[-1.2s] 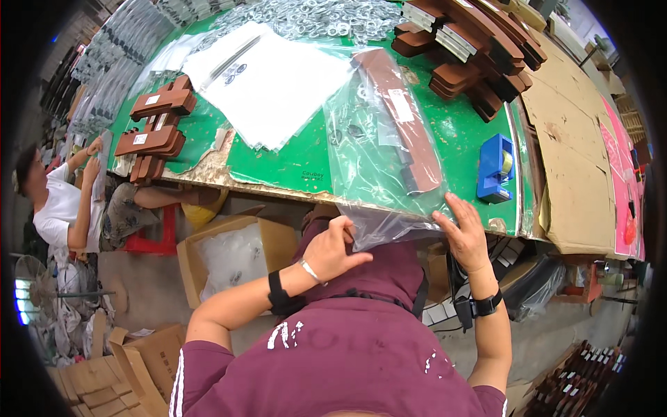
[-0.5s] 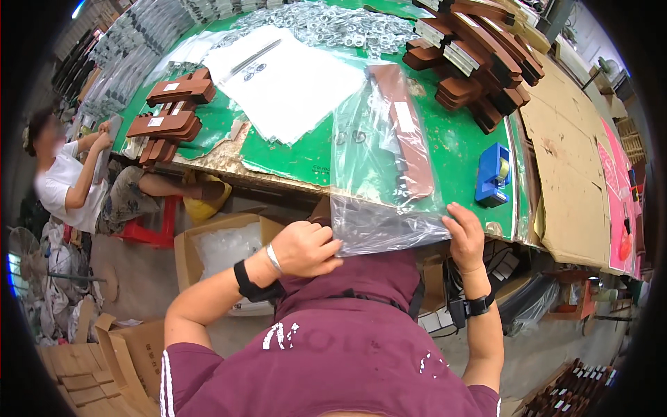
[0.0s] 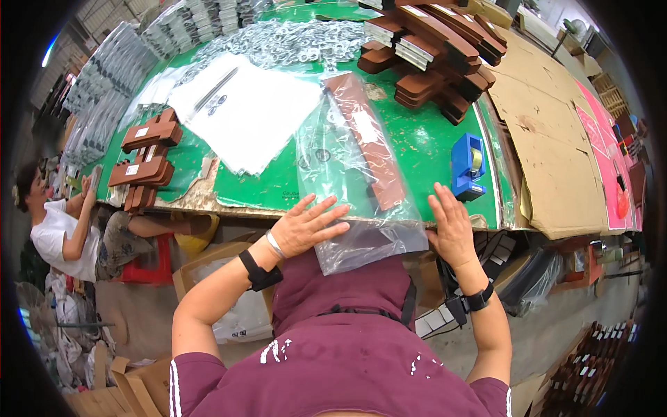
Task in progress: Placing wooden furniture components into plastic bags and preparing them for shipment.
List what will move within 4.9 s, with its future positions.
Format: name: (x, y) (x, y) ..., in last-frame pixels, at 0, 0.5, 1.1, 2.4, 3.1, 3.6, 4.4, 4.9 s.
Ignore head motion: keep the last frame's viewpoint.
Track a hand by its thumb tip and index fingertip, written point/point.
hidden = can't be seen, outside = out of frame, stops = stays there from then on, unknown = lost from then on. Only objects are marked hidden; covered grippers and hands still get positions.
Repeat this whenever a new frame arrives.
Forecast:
clear plastic bag with brown wooden parts: (360, 165) (350, 161) (347, 149) (339, 144) (340, 147) (339, 146) (334, 144) (319, 149)
left hand: (323, 228)/(348, 224) (326, 239)/(320, 241) (324, 221)/(341, 216) (325, 234)/(342, 219) (390, 225)/(388, 172) (387, 216)/(397, 177) (384, 213)/(389, 173) (358, 227)/(361, 187)
right hand: (430, 233)/(430, 196) (408, 229)/(388, 220) (406, 216)/(398, 206) (395, 184)/(400, 187) (398, 212)/(404, 198) (407, 193)/(408, 191) (399, 190)/(400, 183) (373, 122)/(374, 116)

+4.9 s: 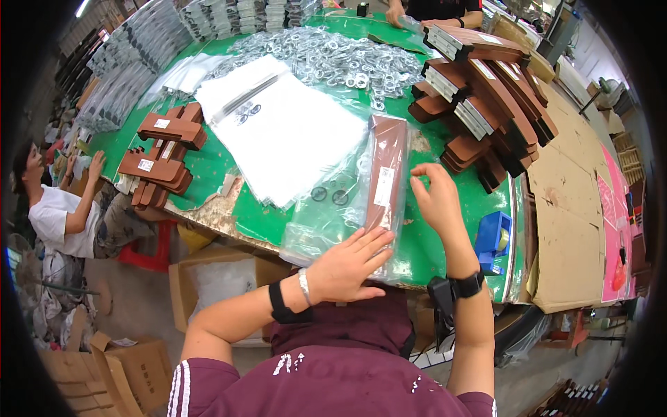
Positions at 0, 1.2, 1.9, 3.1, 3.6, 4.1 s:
clear plastic bag with brown wooden parts: (356, 198) (342, 205) (341, 207) (329, 174) (332, 187) (334, 190)
left hand: (379, 286)/(391, 248) (320, 253)/(246, 221) (283, 248)/(252, 240) (244, 236)/(218, 222) (253, 195)/(253, 192) (256, 192)/(257, 191)
right hand: (416, 181)/(418, 174) (388, 131)/(399, 135) (402, 135)/(402, 140) (483, 127)/(463, 124) (424, 142)/(415, 147) (408, 165)/(405, 147)

